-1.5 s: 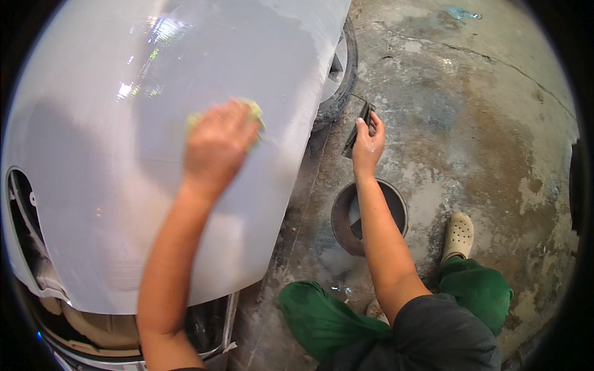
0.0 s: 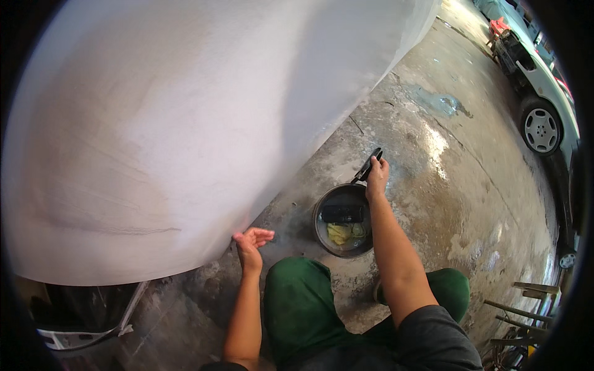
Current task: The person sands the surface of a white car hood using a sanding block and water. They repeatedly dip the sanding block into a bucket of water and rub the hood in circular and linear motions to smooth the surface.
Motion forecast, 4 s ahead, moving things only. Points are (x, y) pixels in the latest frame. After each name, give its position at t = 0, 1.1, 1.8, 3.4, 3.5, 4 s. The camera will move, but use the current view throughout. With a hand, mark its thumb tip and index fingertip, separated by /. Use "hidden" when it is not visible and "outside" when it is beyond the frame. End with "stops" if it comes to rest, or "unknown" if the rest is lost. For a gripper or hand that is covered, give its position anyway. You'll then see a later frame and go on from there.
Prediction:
black sanding block with sandpaper: (368, 165) (370, 166) (365, 145) (360, 130) stops
dark round water bucket: (346, 221) (346, 221) (353, 219) (434, 152) stops
left hand: (231, 234)/(267, 234) (224, 252)/(219, 250) (382, 206)/(362, 207) (377, 216)/(374, 204) stops
right hand: (373, 157)/(376, 157) (374, 158)/(380, 160) (366, 135)/(369, 140) (363, 126)/(361, 122) stops

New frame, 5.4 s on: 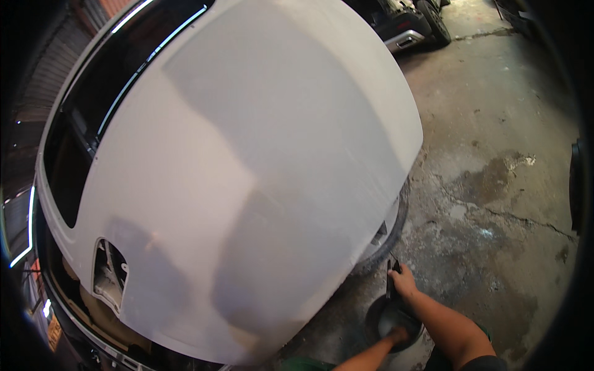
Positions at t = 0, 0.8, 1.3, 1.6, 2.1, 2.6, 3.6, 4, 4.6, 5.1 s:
yellow-green cloth: hidden (403, 343) (402, 343) (403, 342) (405, 333) (215, 241) (343, 228) (395, 321) (398, 330) (398, 330)
black sanding block with sandpaper: (393, 277) (390, 273) (390, 271) (389, 269) (391, 270) (394, 269) (401, 260) (410, 256) (404, 257) (400, 258)
left hand: (406, 334)/(405, 334) (410, 335)/(412, 338) (413, 336)/(412, 339) (410, 337)/(410, 335) (408, 336)/(405, 330) (234, 264)/(215, 241) (338, 241)/(342, 230) (390, 327)/(395, 318) (302, 262)/(297, 229) (337, 192)/(334, 158)
right hand: (390, 273)/(395, 269) (387, 265)/(392, 262) (388, 263)/(393, 259) (388, 260)/(396, 257) (389, 261)/(397, 257) (392, 261)/(397, 257) (400, 252)/(405, 249) (408, 248)/(413, 245) (401, 249)/(408, 245) (397, 251)/(405, 245)

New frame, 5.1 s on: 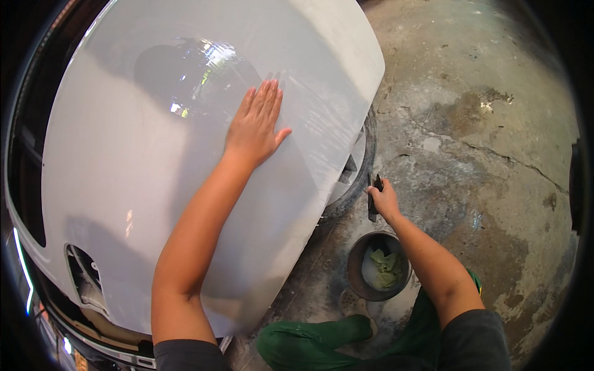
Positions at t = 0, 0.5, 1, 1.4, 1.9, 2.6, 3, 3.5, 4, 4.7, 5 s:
black sanding block with sandpaper: (374, 196) (362, 206) (375, 264) (389, 268) (381, 261) (255, 115) (205, 226) (214, 167) (253, 98) (248, 190) (227, 223)
left hand: (288, 128)/(279, 90) (239, 229)/(226, 195) (216, 256)/(199, 229) (234, 119)/(206, 84) (270, 195)/(256, 156) (138, 106)/(110, 80) (132, 110)/(117, 78) unknown
right hand: (370, 188)/(378, 181) (357, 201)/(359, 195) (377, 271)/(380, 267) (384, 273)/(389, 270) (369, 267)/(373, 256) (265, 134)/(256, 117) (214, 226)/(197, 233) (220, 175)/(205, 156) (250, 126)/(236, 116) (257, 187)/(241, 193) (247, 197)/(233, 198)

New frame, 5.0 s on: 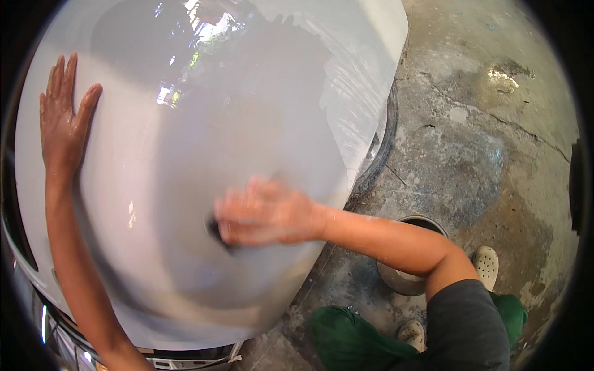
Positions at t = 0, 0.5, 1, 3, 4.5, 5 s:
black sanding block with sandpaper: (232, 225) (261, 219) (278, 167) (346, 111) (348, 122) (322, 50)
right hand: (257, 186)/(238, 190) (272, 200)/(250, 207) (290, 169)/(273, 170) (335, 143)/(334, 124) (339, 148)/(345, 130) (310, 92)/(307, 67)

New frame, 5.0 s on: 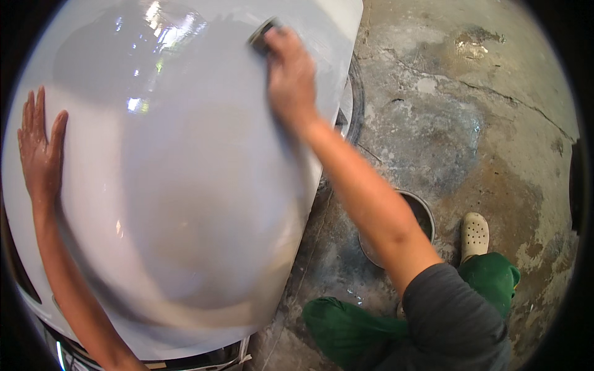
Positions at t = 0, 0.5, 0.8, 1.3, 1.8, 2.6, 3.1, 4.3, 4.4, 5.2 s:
black sanding block with sandpaper: (267, 40) (222, 53) (176, 115) (172, 69) (194, 28) (148, 114) (174, 95) (261, 83) (259, 79) (281, 94)
right hand: (261, 83)/(254, 60) (224, 94)/(206, 80) (198, 124)/(171, 125) (183, 107)/(160, 103) (191, 73)/(168, 69) (174, 123)/(151, 127) (201, 107)/(173, 104) (265, 109)/(255, 85) (264, 108)/(254, 84) (285, 111)/(285, 83)

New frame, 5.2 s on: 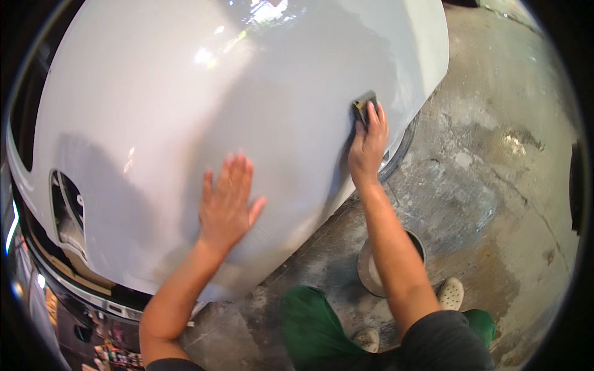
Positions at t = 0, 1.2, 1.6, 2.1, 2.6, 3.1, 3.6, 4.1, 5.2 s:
black sanding block with sandpaper: (366, 111) (401, 195) (400, 197) (399, 198) (396, 200) (396, 202) (364, 188) (386, 266) (209, 196)
left hand: (260, 198)/(245, 159) (272, 170)/(236, 127) (281, 190)/(251, 146) (302, 208)/(275, 172) (382, 279)/(382, 267) (368, 254)/(363, 241) (371, 247)/(367, 236) (366, 253)/(364, 242) (375, 247)/(375, 246)
right hand: (362, 125)/(374, 105) (401, 192)/(409, 188) (399, 191)/(408, 188) (397, 191)/(405, 188) (393, 193)/(401, 191) (394, 197)/(399, 193) (361, 202)/(358, 183) (384, 274)/(386, 271) (232, 180)/(204, 182)

